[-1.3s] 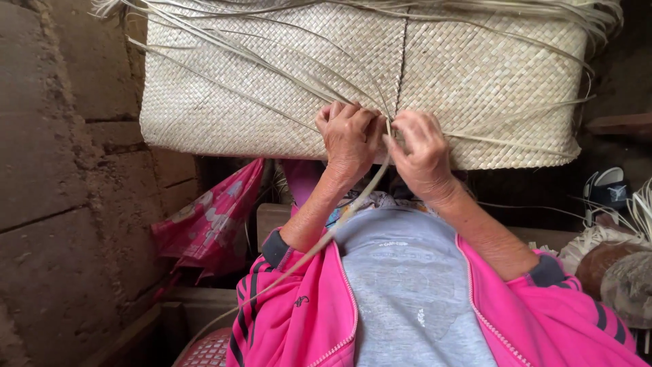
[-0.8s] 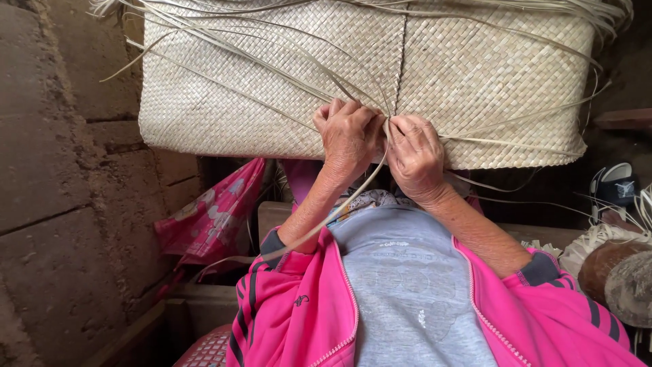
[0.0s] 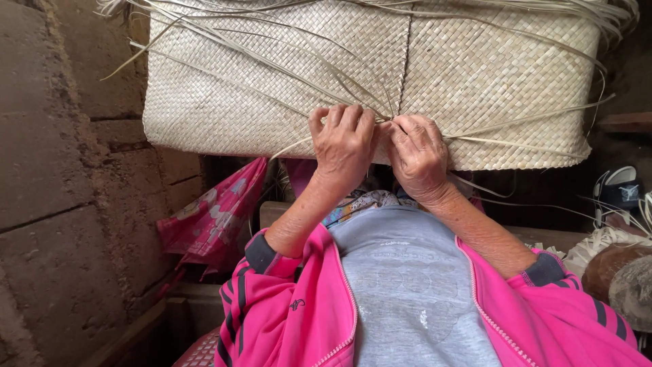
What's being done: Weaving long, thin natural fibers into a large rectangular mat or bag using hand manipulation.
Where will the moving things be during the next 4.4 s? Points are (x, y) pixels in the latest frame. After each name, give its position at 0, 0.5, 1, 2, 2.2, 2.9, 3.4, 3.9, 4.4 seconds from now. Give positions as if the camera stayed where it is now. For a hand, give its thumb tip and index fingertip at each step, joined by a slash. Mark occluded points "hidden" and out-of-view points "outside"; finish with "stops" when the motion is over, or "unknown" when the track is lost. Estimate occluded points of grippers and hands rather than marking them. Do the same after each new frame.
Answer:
long pale fiber strip: (290, 147) (275, 152) (280, 154) (280, 154) (284, 153) (300, 160) (298, 158) (299, 153) (298, 149)
thin tan fiber strip: hidden hidden (337, 71) (332, 67) (330, 71) (332, 77) (324, 81) (313, 96) (331, 76)
left hand: (381, 118)/(371, 115) (375, 119)/(370, 119) (373, 125)/(370, 123) (372, 129)/(375, 124) (373, 129)/(377, 124) (373, 124)/(374, 123) stops

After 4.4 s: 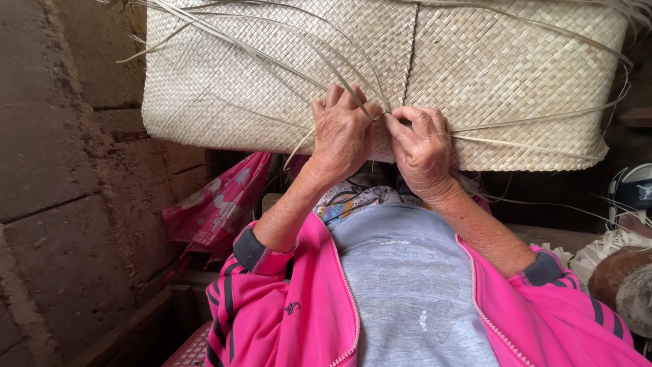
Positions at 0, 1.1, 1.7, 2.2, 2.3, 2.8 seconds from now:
large woven straw mat: (381, 82) (370, 75) (362, 76) stops
long pale fiber strip: (300, 146) (295, 150) (288, 149) stops
thin tan fiber strip: (334, 71) (335, 66) (450, 65) (450, 77) hidden hidden
right hand: (388, 122)/(382, 118) (358, 110)/(355, 103) (379, 128)/(389, 126) (403, 126)/(404, 122) (408, 120)/(408, 113) (399, 135)/(406, 140)

